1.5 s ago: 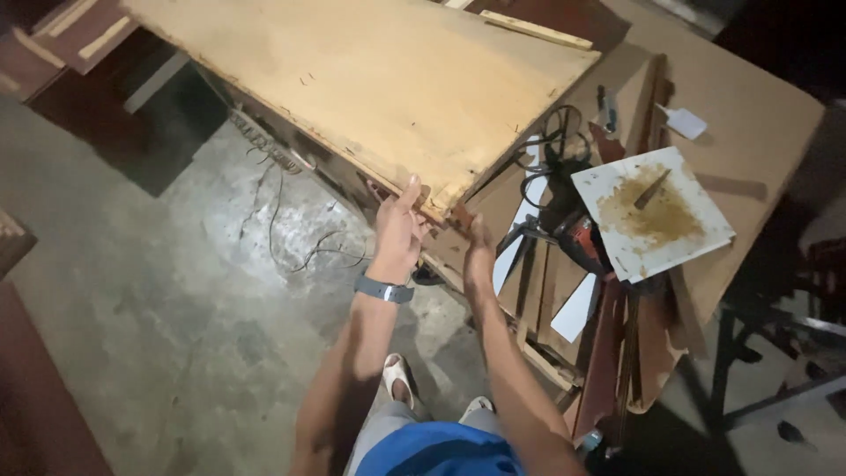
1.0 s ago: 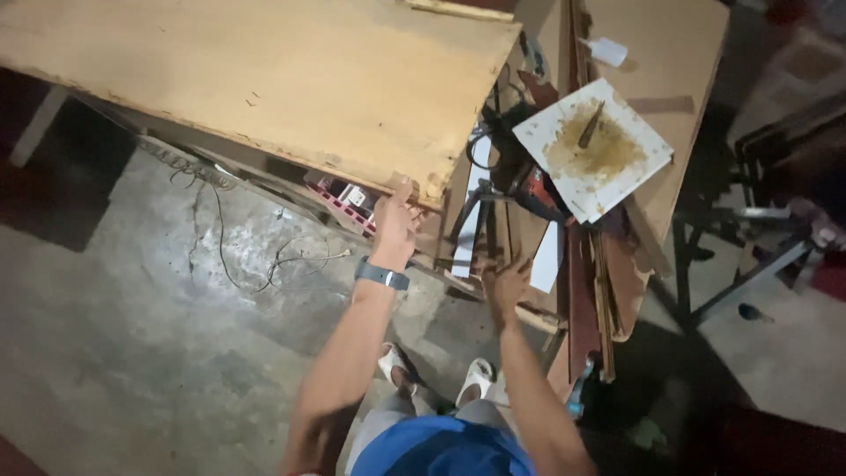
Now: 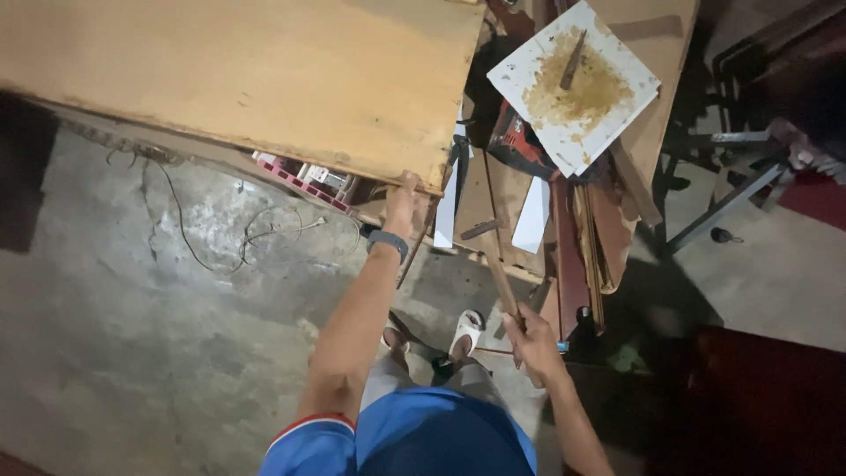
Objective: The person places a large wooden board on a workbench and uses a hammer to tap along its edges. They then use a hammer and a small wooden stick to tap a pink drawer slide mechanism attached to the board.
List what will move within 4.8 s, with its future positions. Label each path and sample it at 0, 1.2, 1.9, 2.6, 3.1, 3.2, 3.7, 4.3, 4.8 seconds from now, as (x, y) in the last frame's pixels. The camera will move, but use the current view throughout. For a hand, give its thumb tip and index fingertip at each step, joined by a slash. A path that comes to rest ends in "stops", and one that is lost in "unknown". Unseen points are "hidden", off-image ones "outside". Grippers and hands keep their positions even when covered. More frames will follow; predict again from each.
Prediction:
hammer with brown wooden handle: (504, 284) (386, 182) (385, 185) (526, 234) (479, 217) (462, 213) (271, 196) (226, 182) (238, 191)
thin wooden strip with nail: (419, 241) (377, 244) (383, 244) (306, 342) (238, 235) (208, 231) (120, 239) (74, 260) (76, 262)
left hand: (412, 175)/(406, 182) (412, 271)/(405, 260) (411, 267)/(401, 255) (312, 353)/(313, 351) (279, 271)/(276, 276) (260, 271)/(265, 279) (243, 281)/(248, 282) (252, 285)/(261, 289) (255, 284)/(264, 286)
right hand: (504, 314)/(503, 325) (454, 187)/(417, 159) (463, 196)/(424, 167) (548, 263)/(554, 236) (503, 247)/(505, 226) (491, 244)/(491, 227) (319, 224)/(335, 191) (313, 220)/(294, 178) (313, 222)/(298, 189)

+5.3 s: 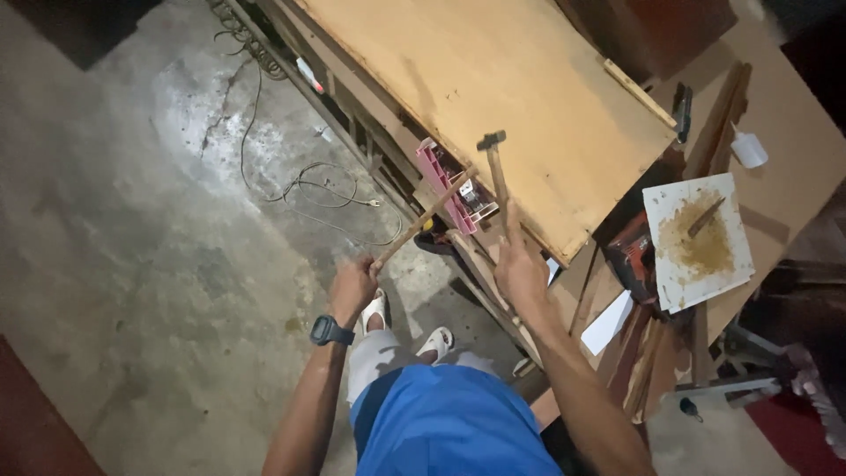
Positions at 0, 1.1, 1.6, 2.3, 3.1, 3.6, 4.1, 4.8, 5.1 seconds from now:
hammer with brown wooden handle: (502, 196) (501, 195) (519, 209) (604, 304) (560, 293) (499, 218) (489, 219) (514, 187) (502, 192)
thin wooden strip with nail: (418, 223) (417, 222) (420, 228) (428, 231) (431, 232) stops
left hand: (379, 264)/(376, 267) (377, 264)/(374, 263) (377, 266)/(377, 264) (390, 280)/(388, 282) (405, 272)/(396, 275) (408, 270)/(402, 273) stops
right hand: (496, 248)/(506, 205) (492, 237)/(505, 237) (508, 245)/(515, 250) (667, 305)/(659, 322) (553, 302)/(555, 282) (491, 245)/(497, 234) (480, 249)/(489, 234) (489, 218)/(504, 212) (483, 220)/(500, 212)

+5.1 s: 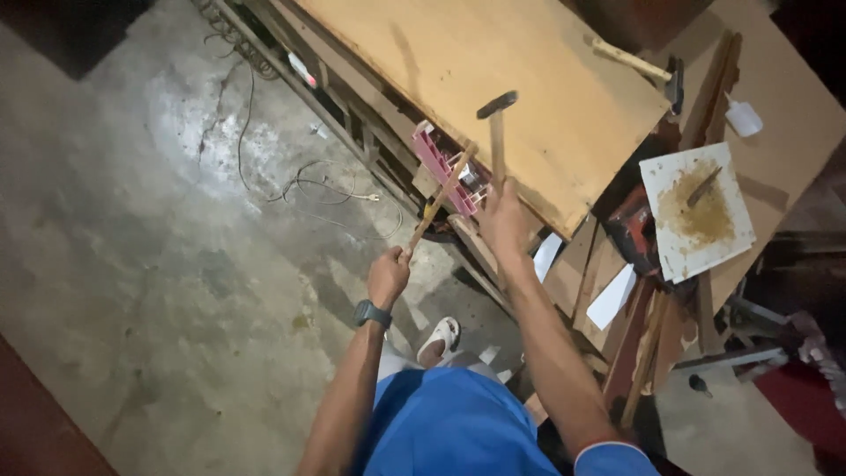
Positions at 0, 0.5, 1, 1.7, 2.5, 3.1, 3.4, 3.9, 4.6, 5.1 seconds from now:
hammer with brown wooden handle: (498, 161) (511, 149) (527, 158) (471, 199) (482, 191) (517, 237) (522, 242) (495, 188) (502, 175) (515, 168)
left hand: (408, 249)/(407, 254) (409, 250)/(410, 259) (412, 252)/(410, 257) (403, 233)/(397, 239) (399, 237)/(396, 251) (401, 245)/(400, 262) (407, 244)/(404, 264) (403, 245)/(401, 246) stops
right hand: (481, 191)/(498, 183) (486, 184)/(503, 179) (508, 185)/(516, 182) (480, 220)/(484, 196) (484, 213)/(484, 204) (527, 232)/(508, 233) (530, 239)/(512, 238) (488, 215)/(500, 201) (484, 212)/(500, 192) (492, 200)/(500, 200)

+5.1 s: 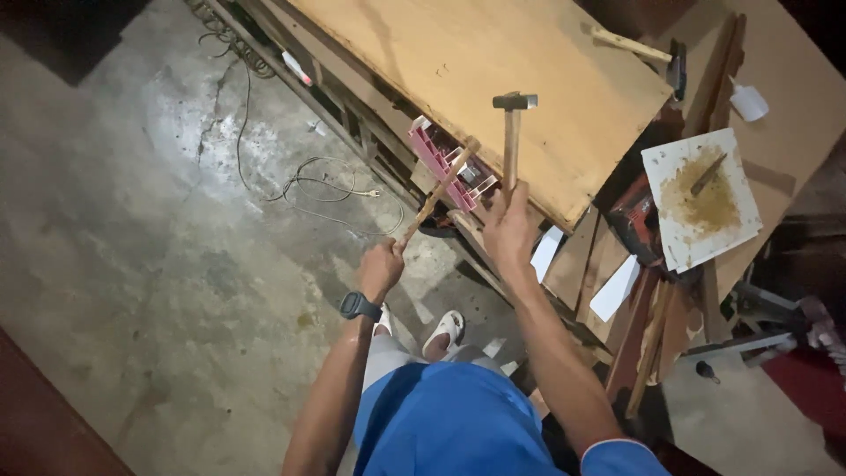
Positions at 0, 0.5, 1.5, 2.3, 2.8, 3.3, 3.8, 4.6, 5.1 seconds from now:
hammer with brown wooden handle: (510, 165) (489, 180) (517, 159) (483, 188) (488, 183) (480, 188) (498, 243) (492, 187) (497, 176)
right hand: (487, 199)/(496, 198) (473, 207)/(486, 195) (498, 192)/(511, 195) (484, 211)/(491, 198) (489, 208)/(494, 183) (480, 206)/(483, 176) (495, 247)/(491, 244) (484, 212)/(489, 202) (487, 200)/(493, 192)

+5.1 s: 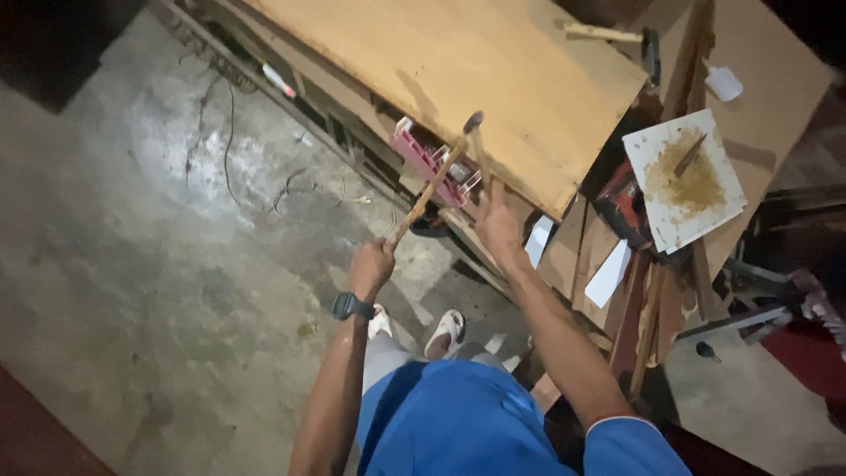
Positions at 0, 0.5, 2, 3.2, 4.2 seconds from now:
hammer with brown wooden handle: (484, 172) (486, 175) (494, 161) (509, 188) (579, 250)
thin wooden strip with nail: (420, 204) (422, 204) (423, 207) (425, 207) (486, 154)
left hand: (389, 247)/(391, 251) (389, 247)/(393, 255) (392, 248)/(388, 247) (390, 250)/(386, 250) (450, 189)/(437, 211)
right hand: (476, 196)/(481, 188) (481, 209)/(491, 188) (487, 194)/(494, 189) (499, 217)/(509, 206) (557, 251)/(571, 251)

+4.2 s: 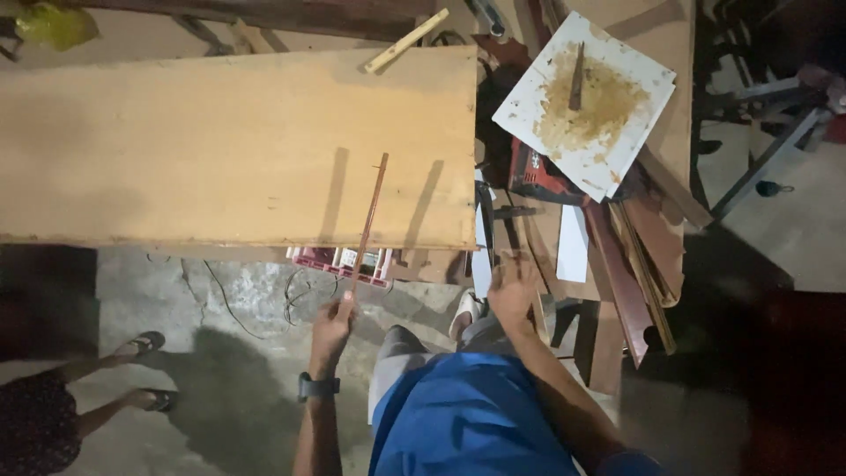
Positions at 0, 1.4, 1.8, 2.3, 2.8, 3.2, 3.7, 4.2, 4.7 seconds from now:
thin wooden strip with nail: (366, 235) (229, 109) (219, 123) (228, 123) (235, 123) (247, 125) (252, 126) (249, 127) (256, 128)
long metal pincers: (485, 218) (349, 152) (335, 148) (327, 126) (335, 122) (356, 127) (352, 135) (334, 136) (351, 149)
left hand: (352, 293)/(356, 315) (183, 140)/(172, 135) (171, 152)/(160, 146) (183, 150)/(172, 146) (188, 152)/(176, 148) (203, 150)/(194, 147) (206, 150)/(196, 146) (204, 150)/(190, 148) (207, 148)/(198, 146)
right hand: (498, 263)/(512, 252) (351, 249)/(378, 177) (380, 246)/(343, 170) (379, 218)/(328, 138) (388, 212)/(343, 133) (380, 234)/(352, 159) (375, 241)/(347, 169) (358, 241)/(331, 172) (362, 248)/(346, 185)

